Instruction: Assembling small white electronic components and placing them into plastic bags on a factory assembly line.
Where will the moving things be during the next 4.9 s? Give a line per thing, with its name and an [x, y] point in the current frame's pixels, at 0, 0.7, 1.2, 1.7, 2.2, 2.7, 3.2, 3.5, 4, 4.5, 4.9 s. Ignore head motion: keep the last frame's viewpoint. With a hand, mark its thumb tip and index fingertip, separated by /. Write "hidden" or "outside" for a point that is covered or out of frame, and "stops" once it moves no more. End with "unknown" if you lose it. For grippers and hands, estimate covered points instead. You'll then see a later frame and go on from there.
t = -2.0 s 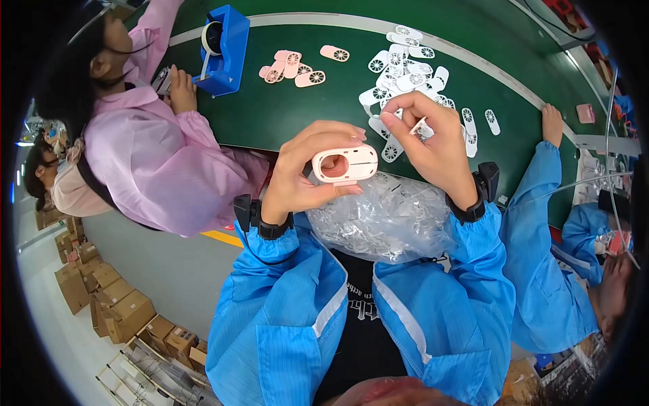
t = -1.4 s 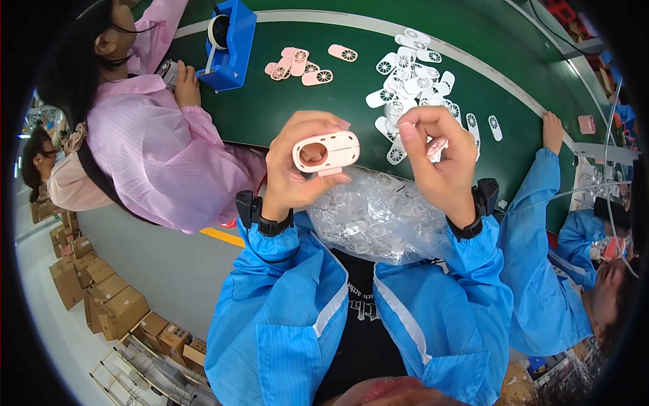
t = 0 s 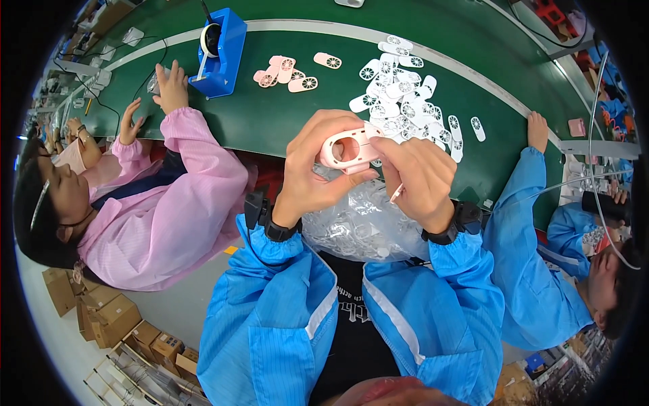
pink plastic fan housing: [351, 148] [350, 150] [353, 149] [343, 137] [326, 134] [277, 132] [227, 148] [219, 155] [220, 150] [229, 146] [229, 144]
pink oval grille cover: [398, 192] [395, 197] [400, 196] [436, 188] [426, 176] [403, 199] [301, 202] [242, 204] [243, 199] [252, 195] [254, 194]
left hand: [375, 177]/[363, 122] [374, 175]/[361, 124] [375, 176]/[363, 124] [367, 167]/[343, 98] [350, 163]/[333, 107] [306, 159]/[272, 103] [246, 161]/[219, 129] [238, 167]/[212, 142] [240, 160]/[214, 138] [249, 155]/[222, 133] [250, 153]/[222, 131]
right hand: [384, 152]/[378, 137] [378, 164]/[368, 136] [365, 184]/[372, 131] [400, 171]/[404, 150] [398, 165]/[400, 151] [377, 181]/[375, 179] [253, 195]/[229, 173] [236, 190]/[202, 167] [239, 188]/[207, 161] [245, 184]/[216, 153] unknown

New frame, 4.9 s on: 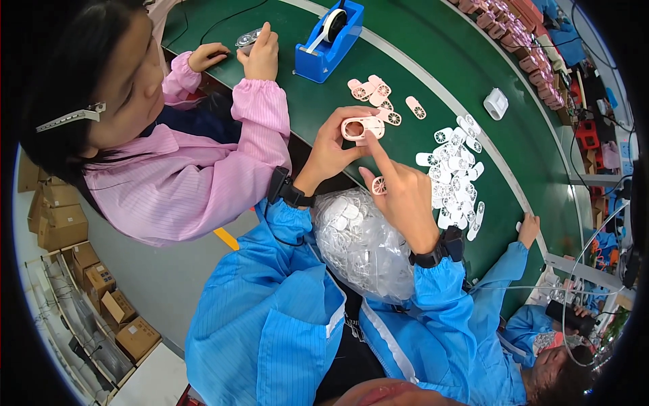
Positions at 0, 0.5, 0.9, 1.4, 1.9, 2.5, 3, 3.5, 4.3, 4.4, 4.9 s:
pink plastic fan housing: [362, 129] [363, 129] [364, 120] [370, 111] [391, 122] [414, 124] [430, 120] [426, 122] [421, 128] [445, 135] [489, 145]
pink oval grille cover: [380, 189] [387, 190] [407, 197] [456, 214] [488, 208] [499, 210] hidden hidden hidden [493, 129] [513, 149]
white plastic fan housing: [496, 104] [496, 104] [496, 104] [496, 104] [496, 104] [496, 104] [531, 126] [502, 117] [449, 100] stops
left hand: [374, 149]/[368, 114] [374, 150]/[367, 115] [370, 138]/[370, 117] [374, 103]/[376, 110] [390, 142]/[401, 131] [394, 134]/[414, 124] [440, 134]/[427, 91] [434, 137]/[427, 102] [432, 142]/[426, 110] [448, 147]/[445, 114] [492, 167]/[498, 135]

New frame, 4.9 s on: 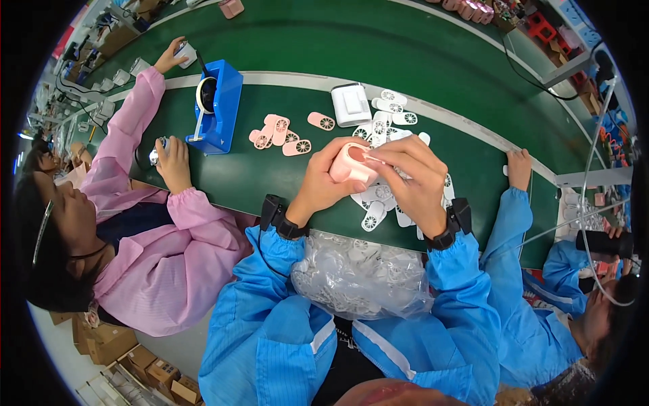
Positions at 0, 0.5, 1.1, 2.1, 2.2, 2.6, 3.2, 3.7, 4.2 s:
pink plastic fan housing: [354, 165] [359, 159] [362, 159] [399, 164] [429, 167] [524, 154] [510, 141] [480, 119] [467, 113]
pink oval grille cover: [375, 158] [381, 164] [371, 157] [394, 135] hidden hidden hidden hidden hidden
left hand: [369, 188]/[362, 143] [375, 188]/[368, 142] [377, 191]/[373, 146] [397, 159]/[383, 127] [403, 150]/[396, 114] [476, 111]/[470, 94] [456, 104]/[452, 93] [437, 112]/[430, 92] [423, 105]/[418, 91]
right hand: [377, 164]/[374, 148] [383, 179]/[375, 163] [381, 171]/[377, 150] [381, 192]/[410, 133] [397, 193]/[431, 136] [490, 171]/[510, 124] [486, 135]/[506, 117] [431, 137]/[464, 113] [423, 132]/[467, 103]

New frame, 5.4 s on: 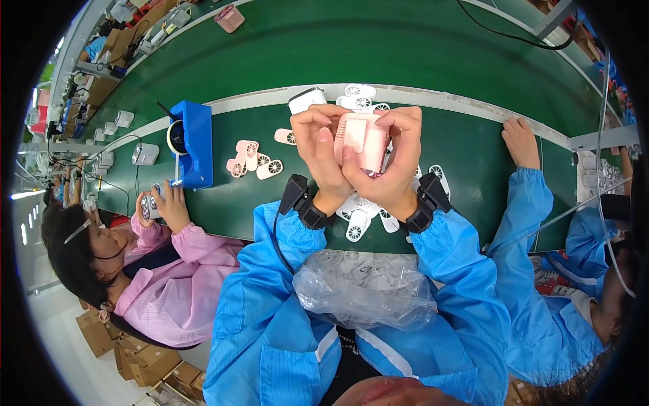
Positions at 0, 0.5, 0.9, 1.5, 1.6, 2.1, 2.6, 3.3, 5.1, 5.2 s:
pink plastic fan housing: [361, 143] [359, 129] [344, 138] [371, 107] [389, 89] [418, 60] [554, 120] stops
white plastic fan housing: [307, 99] [307, 99] [307, 99] [307, 99] [307, 99] [307, 99] [298, 128] [307, 121] [357, 147] [357, 148]
white oval grille cover: hidden hidden hidden hidden hidden hidden [338, 163] [394, 172] [368, 130] [363, 124]
left hand: [325, 131]/[325, 116] [333, 158]/[315, 114] [312, 128]/[328, 109] [289, 126]/[286, 115] [288, 132]/[286, 126] [263, 125]/[263, 123] [269, 160]/[284, 133] [329, 158]/[331, 119] [374, 162]/[354, 117] [371, 158]/[350, 115]
right hand: [344, 153]/[379, 109] [343, 158]/[362, 97] [349, 155]/[335, 117] [355, 130]/[373, 103] [373, 102]/[393, 86] [397, 62]/[424, 48] [343, 165]/[340, 145] [382, 181]/[374, 149] [381, 153]/[372, 127] [378, 157]/[369, 126]

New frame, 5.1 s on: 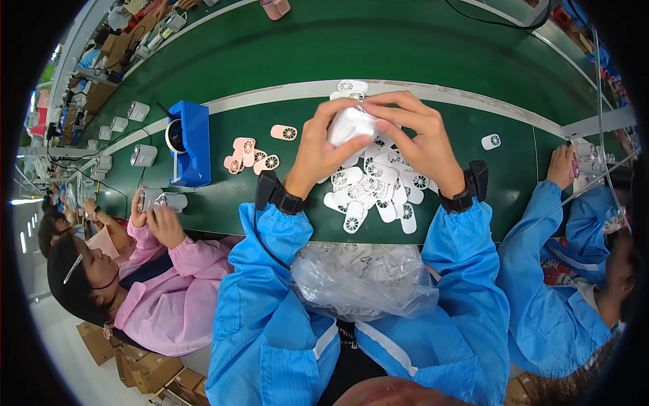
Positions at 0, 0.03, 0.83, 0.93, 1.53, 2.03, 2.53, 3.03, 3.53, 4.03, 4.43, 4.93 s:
white plastic fan housing: [351, 127] [352, 127] [339, 144] [336, 142] [338, 136] [355, 132] [418, 39] [549, 85] stops
clear plastic bag of white parts: [363, 281] [363, 281] [363, 281] [363, 281] [363, 281] [363, 281] [363, 281] [363, 281] [363, 281] [359, 286] [362, 294] [364, 300]
left hand: [369, 141]/[347, 97] [365, 137]/[344, 96] [298, 139]/[296, 110] [295, 137]/[294, 109] [290, 134]/[293, 109] [286, 133]/[286, 103] [343, 145]/[323, 105] [364, 150]/[350, 114] [354, 161]/[355, 139] [326, 207]/[338, 198] [319, 362]/[325, 336] [317, 356]/[311, 317]
right hand: [375, 131]/[365, 104] [372, 134]/[362, 103] [332, 173]/[336, 116] [330, 172]/[336, 114] [327, 181]/[346, 119] [328, 162]/[308, 122] [381, 52]/[417, 39] [389, 215]/[420, 179] [391, 234]/[402, 197] [406, 351]/[392, 312] [399, 360]/[397, 337] [409, 387]/[404, 375]

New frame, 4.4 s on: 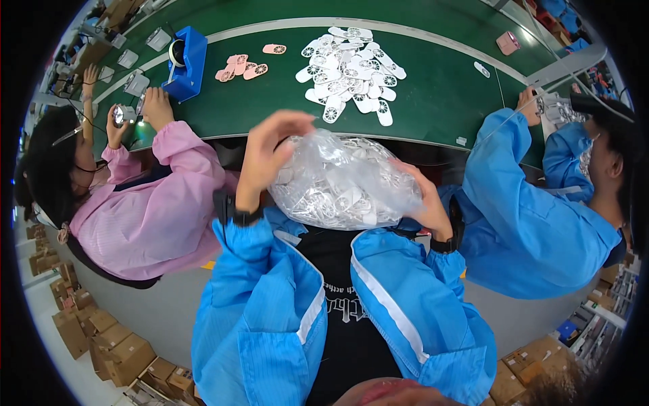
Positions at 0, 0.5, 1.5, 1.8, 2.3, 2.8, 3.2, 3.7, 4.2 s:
clear plastic bag of white parts: [343, 182] [346, 190] [365, 171] [361, 172] [347, 171] [337, 181] stops
left hand: [301, 141]/[310, 117] [295, 196]/[288, 161] [341, 146]/[323, 116] [343, 145]/[333, 120] [296, 51]/[313, 60] unknown
right hand: [400, 199]/[393, 170] [430, 191]/[415, 185] [440, 120]/[419, 112] [457, 128]/[415, 104] [401, 140]/[390, 132] [331, 100]/[334, 101] [408, 33]/[411, 34] [483, 32]/[482, 32] [492, 28]/[491, 28]

